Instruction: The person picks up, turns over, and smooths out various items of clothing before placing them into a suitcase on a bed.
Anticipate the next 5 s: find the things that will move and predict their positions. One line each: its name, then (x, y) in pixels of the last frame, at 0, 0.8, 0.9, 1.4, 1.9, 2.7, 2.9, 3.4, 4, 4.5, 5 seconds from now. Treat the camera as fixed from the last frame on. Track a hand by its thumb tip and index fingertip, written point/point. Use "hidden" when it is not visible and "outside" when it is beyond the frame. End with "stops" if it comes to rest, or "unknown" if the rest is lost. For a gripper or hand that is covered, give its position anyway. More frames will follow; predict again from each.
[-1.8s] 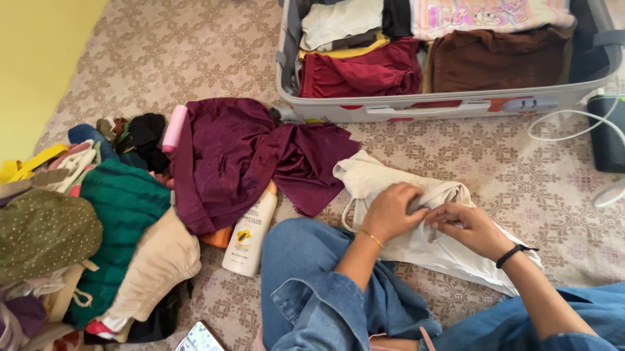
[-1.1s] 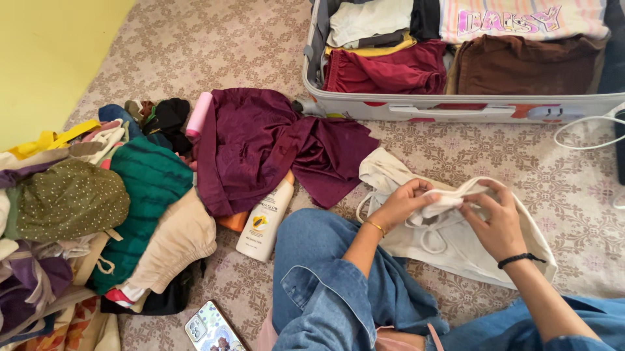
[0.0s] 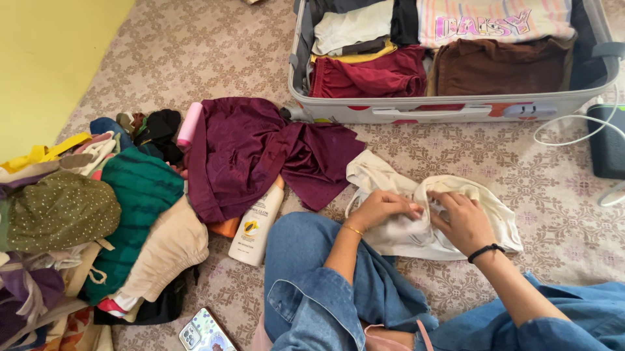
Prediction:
white camisole: (425, 216) (422, 215) (423, 216) (381, 151) (335, 85) (361, 144) (370, 159) (330, 106) (304, 101) (280, 95) (265, 129)
left hand: (406, 205)/(410, 208) (355, 167)/(351, 161) (354, 164)/(352, 158) (262, 110)/(268, 98) (134, 80)/(134, 67) (237, 190)/(244, 172) (261, 218)/(285, 200) (198, 123)/(201, 102) (147, 114)/(125, 75) (102, 115)/(83, 89) (55, 137)/(26, 115)
right hand: (429, 213)/(431, 196) (442, 216)/(439, 209) (442, 216)/(442, 211) (498, 121)/(489, 110) outside (437, 50)/(434, 40) (424, 66)/(418, 55) (443, 6)/outside outside outside (405, 17)/outside

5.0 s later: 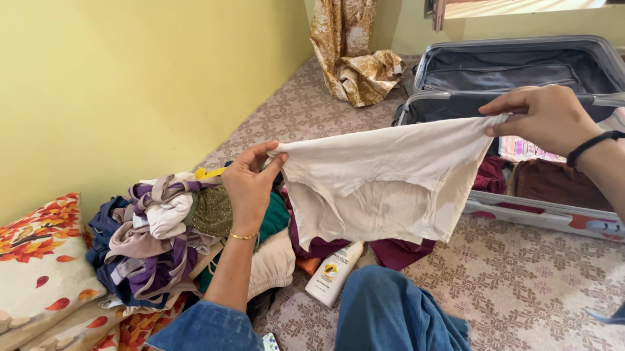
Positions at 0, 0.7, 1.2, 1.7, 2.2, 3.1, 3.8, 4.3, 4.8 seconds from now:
white camisole: (381, 180) (393, 178) (429, 200) (494, 219) (534, 216) (501, 280) stops
left hand: (282, 155)/(275, 142) (282, 167)/(271, 164) (318, 173)/(324, 167) (376, 187)/(379, 175) (419, 200)/(422, 194) (423, 293)/(421, 283) (457, 254)/(424, 232) (472, 256)/(462, 233) (542, 275)/(536, 247)
right hand: (490, 131)/(487, 113) (512, 122)/(508, 119) (549, 139)/(536, 141) outside/(600, 177) outside outside (546, 294)/(587, 278) (490, 253)/(503, 234) (554, 267)/(570, 244)

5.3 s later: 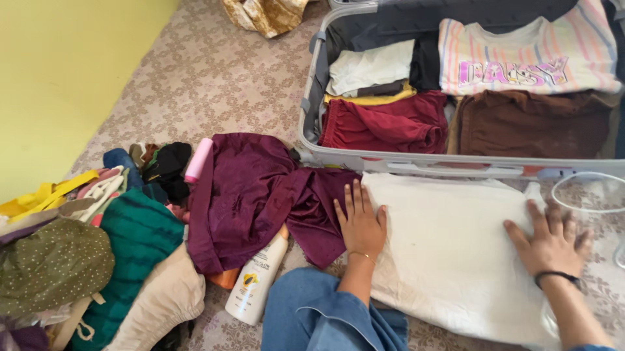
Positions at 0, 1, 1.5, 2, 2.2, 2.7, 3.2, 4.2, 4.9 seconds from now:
left hand: (382, 206)/(361, 184) (458, 259)/(433, 224) (420, 267)/(423, 239) (365, 261)/(337, 239) (419, 292)/(416, 255) (410, 280)/(385, 248) (435, 313)/(437, 282) (422, 291)/(415, 257) (419, 269)/(399, 235)
right hand: (507, 225)/(537, 202) (510, 243)/(531, 216) (430, 260)/(441, 231) (492, 280)/(537, 258) (463, 276)/(504, 249) (485, 287)/(527, 263) (436, 290)/(443, 258) (433, 291)/(455, 257) (409, 223)/(423, 196)

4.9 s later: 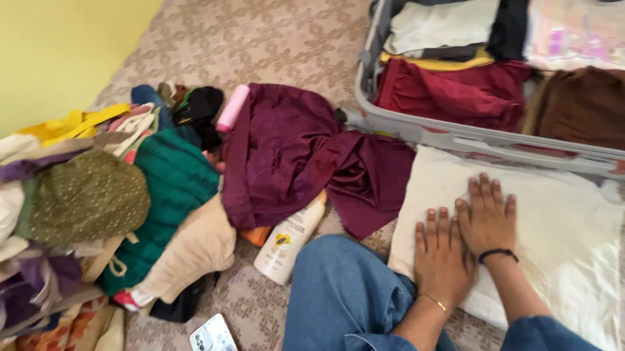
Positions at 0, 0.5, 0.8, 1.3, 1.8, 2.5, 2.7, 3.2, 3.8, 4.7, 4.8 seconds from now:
left hand: (471, 253)/(453, 216) (503, 236)/(473, 201) (478, 204)/(456, 171) (483, 230)/(493, 205) (443, 191)/(421, 165) (501, 257)/(495, 208) (504, 250)/(492, 197) (471, 193)/(451, 161) (497, 272)/(504, 228) (476, 282)/(477, 240) (478, 284)/(477, 246)
right hand: (459, 204)/(478, 177) (557, 227)/(586, 202) (559, 231)/(591, 207) (468, 227)/(469, 195) (512, 209)/(542, 179) (496, 227)/(498, 198) (495, 217)/(499, 185) (519, 202)/(547, 170) (529, 242)/(553, 221) (482, 271)/(500, 241) (475, 272)/(483, 241)

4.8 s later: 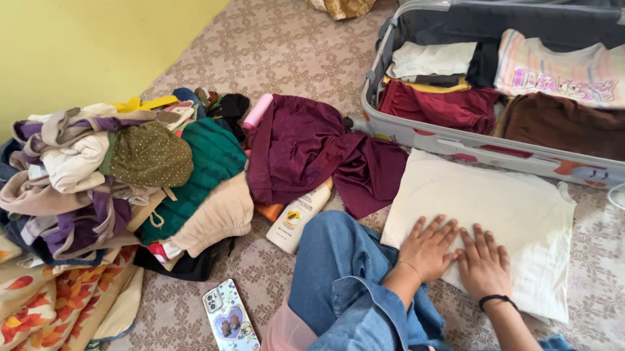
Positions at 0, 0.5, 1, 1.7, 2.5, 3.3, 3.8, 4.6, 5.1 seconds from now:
left hand: (457, 256)/(457, 225) (411, 211)/(386, 189) (458, 257)/(461, 228) (454, 252)/(460, 227) (418, 222)/(392, 200) (437, 207)/(419, 179) (456, 218)/(446, 191) (426, 179)/(410, 156) (442, 213)/(428, 185)
right hand: (456, 252)/(463, 228) (521, 252)/(566, 245) (472, 256)/(478, 231) (452, 254)/(464, 228) (519, 258)/(563, 261) (513, 234)/(558, 229) (511, 199)/(544, 182) (531, 218)/(564, 207) (482, 238)/(496, 209)

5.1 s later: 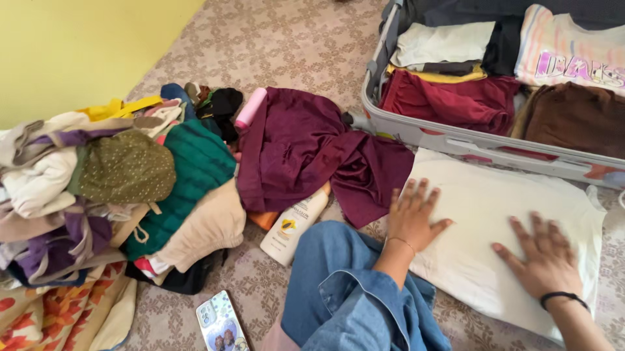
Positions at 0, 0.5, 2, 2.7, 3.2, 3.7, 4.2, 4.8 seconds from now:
left hand: (451, 220)/(436, 187) (458, 250)/(459, 213) (434, 240)/(401, 204) (431, 226)/(412, 197) (471, 262)/(481, 231) (428, 219)/(422, 196) (471, 255)/(483, 227) (440, 221)/(413, 192)
right hand: (495, 246)/(512, 213) (486, 254)/(519, 224) (510, 264)/(568, 253) (507, 262)/(546, 238) (473, 260)/(486, 230) (514, 250)/(557, 231) (475, 247)/(487, 222) (543, 255)/(576, 239)

